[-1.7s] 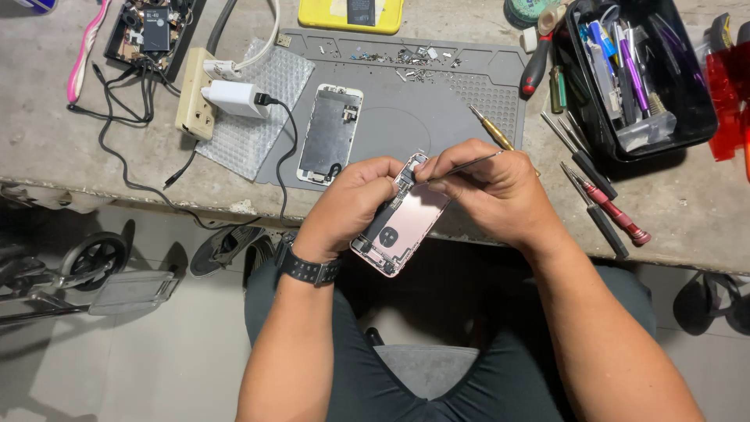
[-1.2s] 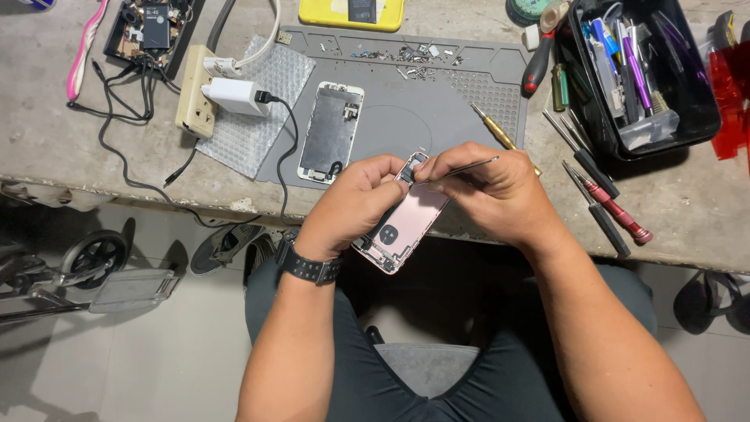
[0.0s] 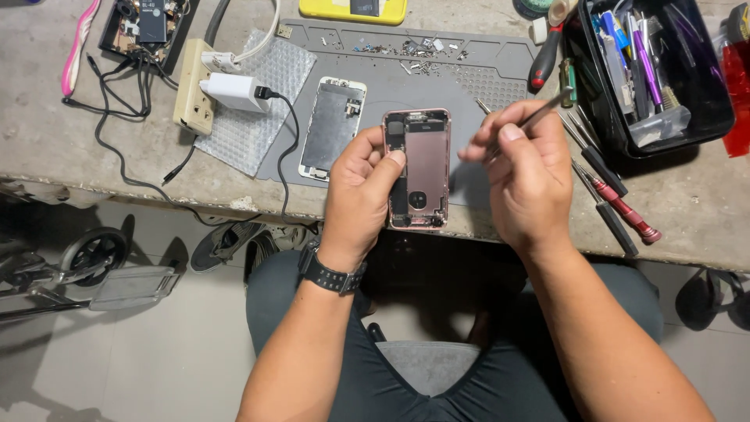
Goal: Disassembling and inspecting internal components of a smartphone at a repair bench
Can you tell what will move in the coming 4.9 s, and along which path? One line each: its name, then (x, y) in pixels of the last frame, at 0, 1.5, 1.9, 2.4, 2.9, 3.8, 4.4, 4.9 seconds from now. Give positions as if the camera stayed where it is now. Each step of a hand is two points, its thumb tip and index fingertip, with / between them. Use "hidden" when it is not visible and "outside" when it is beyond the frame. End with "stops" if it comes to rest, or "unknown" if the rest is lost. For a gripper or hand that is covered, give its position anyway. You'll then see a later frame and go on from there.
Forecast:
rose-gold phone housing: (417, 170) (434, 201) (435, 202) (432, 203) stops
metal tweezers: (525, 124) (475, 142) (472, 143) (466, 144) (465, 146) (468, 143) stops
left hand: (397, 157)/(401, 138) (423, 178)/(435, 147) (422, 180)/(435, 147) (422, 184)/(436, 151) (418, 182)/(437, 164) (423, 184)/(438, 148) (424, 192)/(439, 162) (424, 188)/(440, 170)
right hand: (508, 124)/(507, 117) (444, 173)/(448, 147) (444, 173)/(448, 149) stops

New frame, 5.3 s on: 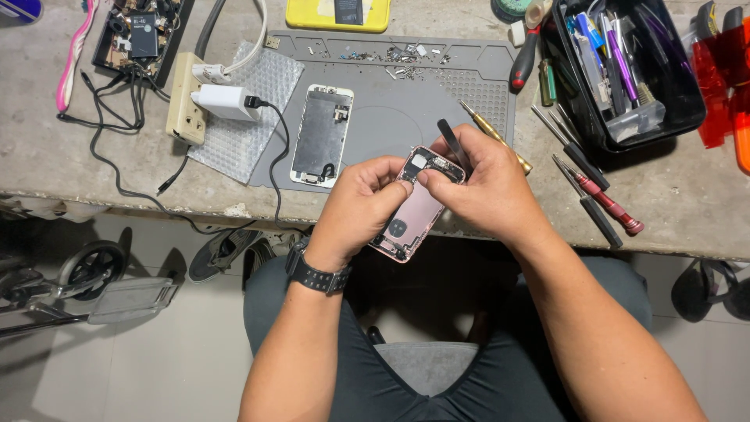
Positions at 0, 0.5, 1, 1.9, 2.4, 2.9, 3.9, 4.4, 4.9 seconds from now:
rose-gold phone housing: (416, 205) (419, 202) (413, 206) (405, 209) stops
metal tweezers: (455, 144) (458, 142) (534, 107) (450, 158) (448, 159) (449, 159) (453, 160) (456, 159) (462, 162)
right hand: (428, 177)/(432, 157) (429, 172)/(433, 151) (536, 107)/(507, 90) (435, 175)/(438, 160) (434, 174)/(435, 162) (433, 174)/(434, 161) (435, 176)/(435, 167) (441, 174)/(439, 165) (442, 179)/(446, 168)

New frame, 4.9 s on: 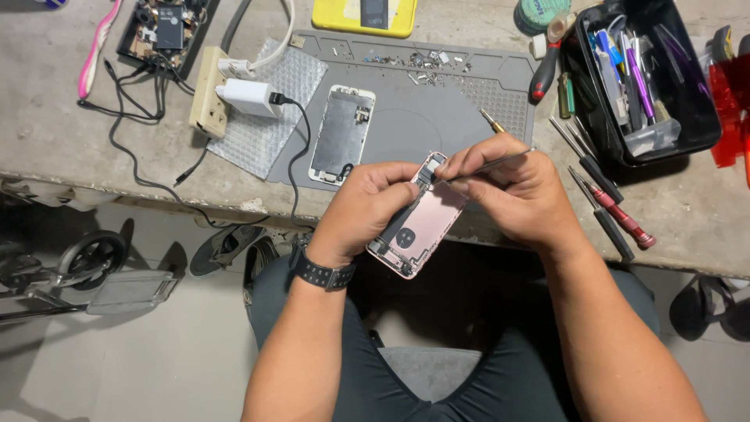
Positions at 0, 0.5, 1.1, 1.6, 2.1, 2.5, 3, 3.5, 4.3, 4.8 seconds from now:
left hand: (417, 191)/(440, 179) (418, 184)/(440, 165) stops

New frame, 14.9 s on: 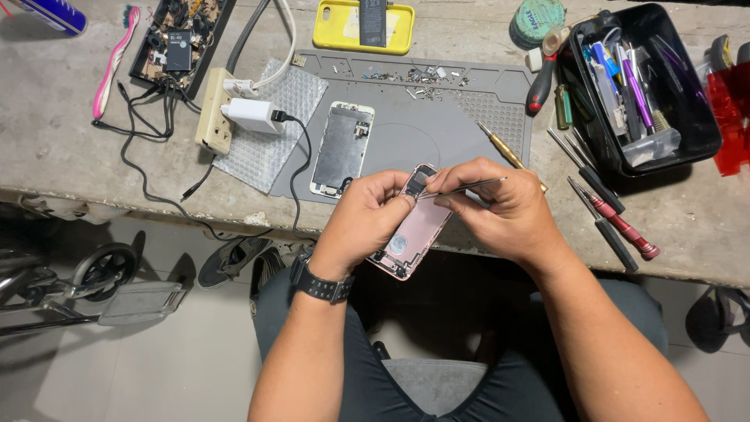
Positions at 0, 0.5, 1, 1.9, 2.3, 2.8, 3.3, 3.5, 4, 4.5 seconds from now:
rose-gold phone housing: (411, 224) (412, 224) (411, 224) (412, 222) (413, 223) (414, 219) (412, 209) (408, 206) (413, 209) (416, 167)
metal tweezers: (462, 188) (462, 188) (461, 188) (464, 187) (464, 186) (472, 180) (540, 128) (513, 143) (475, 152) hidden
left hand: (411, 201)/(430, 188) (409, 207)/(430, 190) (410, 203)/(429, 189) (411, 202)/(427, 187) (412, 199)/(430, 184) (411, 201)/(427, 186) (406, 183)/(414, 175) (400, 178)/(408, 172) (407, 178)/(415, 169) (387, 170)/(385, 140)
right hand: (436, 200)/(444, 191) (436, 199)/(442, 190) (435, 201)/(444, 192) (437, 199)/(446, 190) (437, 199)/(446, 189) (445, 197)/(453, 179) (527, 129)/(533, 118) (499, 146)/(518, 137) (467, 157)/(467, 145) (476, 156)/(484, 136)

